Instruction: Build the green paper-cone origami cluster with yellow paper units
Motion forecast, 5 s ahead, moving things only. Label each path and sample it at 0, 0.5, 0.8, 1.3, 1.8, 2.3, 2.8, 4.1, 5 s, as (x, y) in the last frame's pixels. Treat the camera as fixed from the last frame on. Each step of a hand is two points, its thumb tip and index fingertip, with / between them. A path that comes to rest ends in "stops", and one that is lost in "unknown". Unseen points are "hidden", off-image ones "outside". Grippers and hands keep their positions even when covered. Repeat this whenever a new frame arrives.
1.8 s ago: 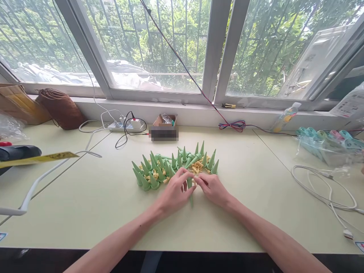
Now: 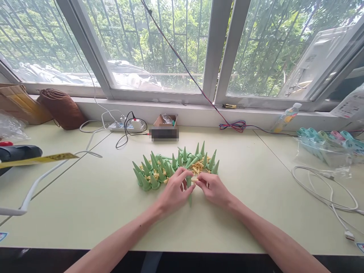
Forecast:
green paper cone: (189, 184) (189, 183) (189, 183) (190, 184) (195, 184) (195, 185) (193, 185) (187, 175) (179, 176)
yellow paper unit: (194, 179) (195, 179) (194, 179) (195, 179) (199, 178) (193, 181) hidden hidden (186, 179)
left hand: (193, 185)/(195, 180) (193, 184)/(195, 179) (193, 185)/(195, 180) (195, 183)/(196, 179) (196, 188)/(200, 180) (196, 191)/(189, 192) (195, 190)/(189, 192) (193, 188)/(196, 181) (190, 188)/(190, 194)
right hand: (197, 181)/(201, 188) (199, 176)/(203, 187) (197, 179)/(199, 186) (198, 177)/(202, 186) (201, 171)/(207, 183) (199, 175)/(198, 177) (195, 183)/(196, 186) (196, 179)/(194, 183) (198, 178)/(197, 185)

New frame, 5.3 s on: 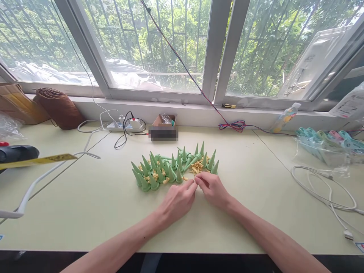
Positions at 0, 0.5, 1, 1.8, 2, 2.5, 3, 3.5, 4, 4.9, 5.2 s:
green paper cone: (179, 177) (179, 177) (179, 177) (174, 180) (172, 179) (171, 176) (169, 173) stops
left hand: (191, 190)/(194, 191) (190, 188)/(190, 193) (185, 187)/(190, 188) (187, 186)/(186, 192) (186, 186)/(185, 191) (178, 186)/(182, 189) (169, 189)/(178, 186) (182, 184)/(183, 191) (182, 183)/(181, 188) (183, 183)/(181, 188) (191, 188)/(187, 196)
right hand: (197, 178)/(196, 185) (197, 178)/(197, 186) (196, 179)/(198, 187) (196, 180)/(199, 189) (196, 179)/(200, 189) (196, 180)/(201, 190) (196, 180)/(202, 190) (196, 180)/(203, 190) (195, 180)/(205, 189) (196, 181)/(204, 190) (196, 179)/(198, 187)

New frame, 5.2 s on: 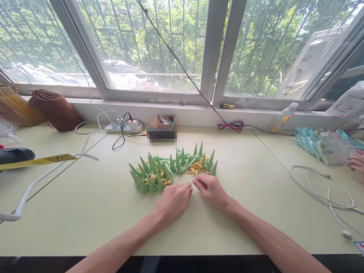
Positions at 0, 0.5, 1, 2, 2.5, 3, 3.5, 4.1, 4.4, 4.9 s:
green paper cone: (188, 165) (188, 165) (188, 165) (188, 165) (190, 158) (193, 163) (197, 169) (194, 173) (193, 172) (190, 171)
left hand: (189, 189)/(186, 197) (194, 194)/(191, 204) (194, 195)/(191, 204) (185, 178)/(190, 172) (185, 172)/(193, 165) (193, 168)/(197, 159) (199, 179)/(196, 160) (196, 171)/(195, 162) (195, 171)/(195, 162) (194, 169)/(191, 164)
right hand: (195, 180)/(197, 188) (195, 181)/(191, 168) (194, 183)/(190, 172) (195, 177)/(192, 168) (196, 177)/(192, 169) (197, 178)/(192, 170) (201, 177)/(197, 177) stops

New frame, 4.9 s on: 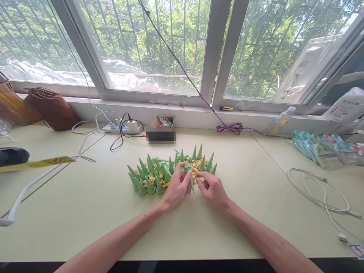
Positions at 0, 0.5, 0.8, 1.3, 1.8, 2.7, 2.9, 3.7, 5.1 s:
green paper cone: (189, 173) (187, 171) (188, 171) (190, 174) (190, 173) (193, 176) stops
left hand: (194, 171)/(190, 166) (191, 170)/(187, 165) (192, 172)/(189, 167) (194, 174)/(191, 168) (195, 172)/(189, 167) (198, 176)/(193, 171) (198, 176)/(193, 171) (199, 177)/(194, 172) (199, 180)/(196, 173)
right hand: (198, 180)/(194, 178) (197, 182)/(192, 179) (195, 184)/(191, 182) (196, 184)/(196, 186) (198, 180)/(199, 182) (201, 174)/(199, 176) (201, 174)/(199, 176) (200, 175)/(199, 178) (201, 174)/(198, 180)

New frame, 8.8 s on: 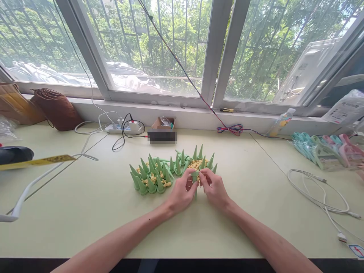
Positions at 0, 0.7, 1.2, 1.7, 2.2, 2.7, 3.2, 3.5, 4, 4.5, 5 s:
right hand: (201, 175)/(199, 177) (200, 175)/(198, 178) (200, 175)/(199, 178) (201, 175)/(199, 179) (201, 174)/(200, 181) (203, 174)/(204, 183) (200, 175)/(198, 173) (200, 174)/(196, 173) (201, 173)/(203, 186) (199, 175)/(198, 181) (199, 176)/(197, 175)

